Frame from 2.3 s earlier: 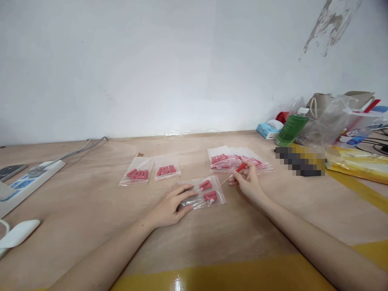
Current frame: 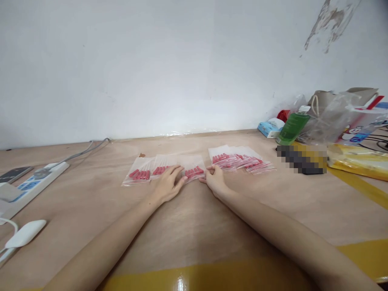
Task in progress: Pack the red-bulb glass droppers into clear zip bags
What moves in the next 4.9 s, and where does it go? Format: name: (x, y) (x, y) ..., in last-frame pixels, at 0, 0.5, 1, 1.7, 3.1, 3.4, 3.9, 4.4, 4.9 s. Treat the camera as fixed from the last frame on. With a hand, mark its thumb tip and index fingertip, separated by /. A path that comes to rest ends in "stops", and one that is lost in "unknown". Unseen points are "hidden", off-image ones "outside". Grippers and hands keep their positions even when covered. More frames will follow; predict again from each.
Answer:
clear zip bag of red droppers: (193, 169) (195, 164) (196, 163) (198, 164) (194, 164) (193, 166) (190, 165) (186, 171) (177, 161)
clear zip bag of red droppers: (162, 166) (162, 166) (162, 166) (162, 166) (162, 166) (166, 166) (165, 165) (183, 164) (199, 165)
left hand: (186, 178)/(185, 169) (191, 174)/(194, 168) (187, 173)/(190, 171) (189, 173)/(190, 175) (184, 174)/(186, 174) (167, 165)/(159, 161) (168, 165)/(156, 156) (183, 161)/(178, 157) (194, 179)/(195, 168)
right hand: (205, 171)/(207, 168) (209, 168)/(206, 169) (209, 167)/(207, 168) (211, 168)/(211, 169) (207, 166)/(208, 170) (197, 178)/(194, 167) (188, 184)/(187, 168) (193, 172)/(187, 164) (207, 171)/(203, 171)

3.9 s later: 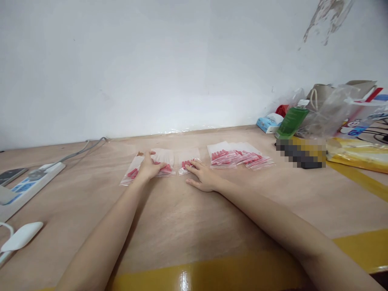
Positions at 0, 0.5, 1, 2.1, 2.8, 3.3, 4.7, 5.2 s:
clear zip bag of red droppers: (189, 162) (184, 168) (175, 159) stops
clear zip bag of red droppers: (163, 162) (181, 161) (197, 162) (197, 161) (196, 161) (195, 160) (187, 159) (183, 159)
clear zip bag of red droppers: (133, 171) (133, 171) (133, 171) (133, 171) (133, 171) (133, 171) (133, 171) (142, 170)
left hand: (166, 163)/(154, 154) (182, 159)/(176, 154) (193, 177)/(194, 165) (187, 168)/(188, 171) (187, 170)/(191, 171) (189, 170)/(190, 172) (182, 166)/(187, 165) (145, 164)/(132, 160)
right hand: (187, 182)/(185, 166) (192, 170)/(186, 161) (206, 168)/(202, 168) (210, 164)/(211, 168) (202, 170)/(201, 169) (194, 168)/(196, 171) (210, 168)/(209, 169) (210, 169)/(210, 170)

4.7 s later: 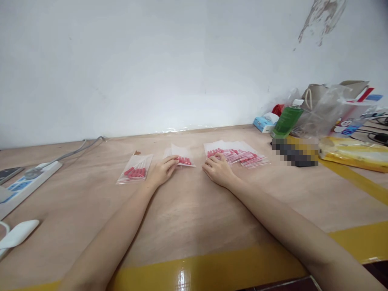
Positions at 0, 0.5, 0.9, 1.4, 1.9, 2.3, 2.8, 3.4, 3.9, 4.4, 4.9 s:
clear zip bag of red droppers: (170, 156) (170, 156) (168, 159) (151, 165) stops
clear zip bag of red droppers: (183, 158) (180, 158) (179, 158) (160, 165) (161, 161) stops
clear zip bag of red droppers: (135, 170) (139, 169) (145, 162) (156, 153) (190, 160) stops
left hand: (178, 165)/(183, 163) (142, 163)/(129, 159) unknown
right hand: (206, 166)/(206, 168) (207, 167)/(206, 169) (173, 179)/(173, 159) (162, 179)/(164, 163) (203, 167)/(203, 171) (202, 168)/(199, 169) (200, 172)/(203, 170) (196, 167)/(194, 168) stops

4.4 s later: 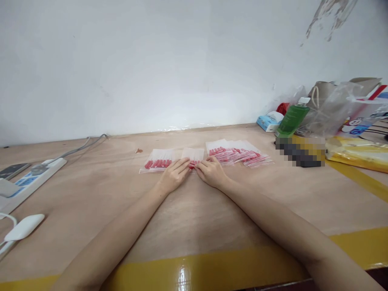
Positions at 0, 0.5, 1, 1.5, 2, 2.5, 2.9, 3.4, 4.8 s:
left hand: (189, 170)/(192, 168) (191, 168)/(190, 166) (184, 165)/(186, 164) (182, 165)/(183, 165) (181, 169)/(184, 167) (181, 170)/(186, 168) (182, 170)/(185, 171) (188, 170)/(191, 166) (184, 168)/(186, 169)
right hand: (197, 167)/(199, 170) (197, 166)/(197, 168) (198, 166)/(197, 166) (199, 168)/(196, 167) (206, 166)/(204, 167) (206, 165)/(205, 166) (207, 164)/(205, 167) (203, 166)/(205, 168) (208, 164)/(207, 167)

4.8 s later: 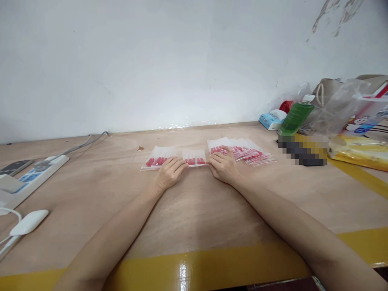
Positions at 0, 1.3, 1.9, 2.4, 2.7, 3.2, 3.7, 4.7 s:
clear zip bag of red droppers: (195, 158) (165, 156) (155, 157) stops
clear zip bag of red droppers: (219, 149) (220, 150) (196, 159) (195, 159) (197, 158) (196, 160) (195, 160) (192, 160)
left hand: (186, 166)/(188, 167) (174, 163)/(176, 159) (194, 174)/(198, 167) (190, 169)/(192, 169) (190, 170)/(191, 170) (191, 171)/(191, 171) (191, 171)/(194, 171) (188, 168)/(195, 164)
right hand: (210, 161)/(209, 165) (227, 152)/(219, 151) (208, 167)/(204, 164) (212, 166)/(209, 167) (211, 163)/(211, 164) (204, 167)/(204, 167) (196, 167)/(195, 169) (207, 165)/(210, 161)

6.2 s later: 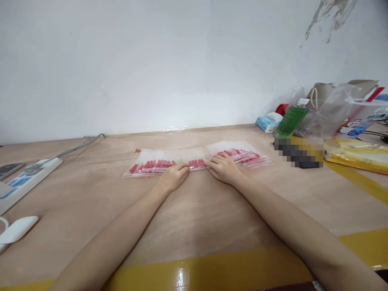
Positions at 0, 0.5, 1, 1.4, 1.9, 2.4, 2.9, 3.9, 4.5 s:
clear zip bag of red droppers: (194, 159) (195, 160) (193, 159) (193, 159) (194, 159) (195, 159) (195, 158) (195, 158) (184, 158)
left hand: (189, 169)/(191, 170) (187, 169)/(188, 171) (197, 169)/(198, 169) (196, 170)/(199, 169) (196, 166)/(198, 167) (192, 166)/(196, 165) (195, 167)/(199, 165) (189, 165)/(190, 166) (170, 162)/(179, 160)
right hand: (209, 167)/(207, 166) (212, 163)/(211, 167) (203, 167)/(205, 170) (204, 167)/(200, 168) (205, 165)/(202, 167) (205, 163)/(202, 164) (204, 164)/(201, 165) (211, 162)/(208, 165) (213, 162)/(214, 155)

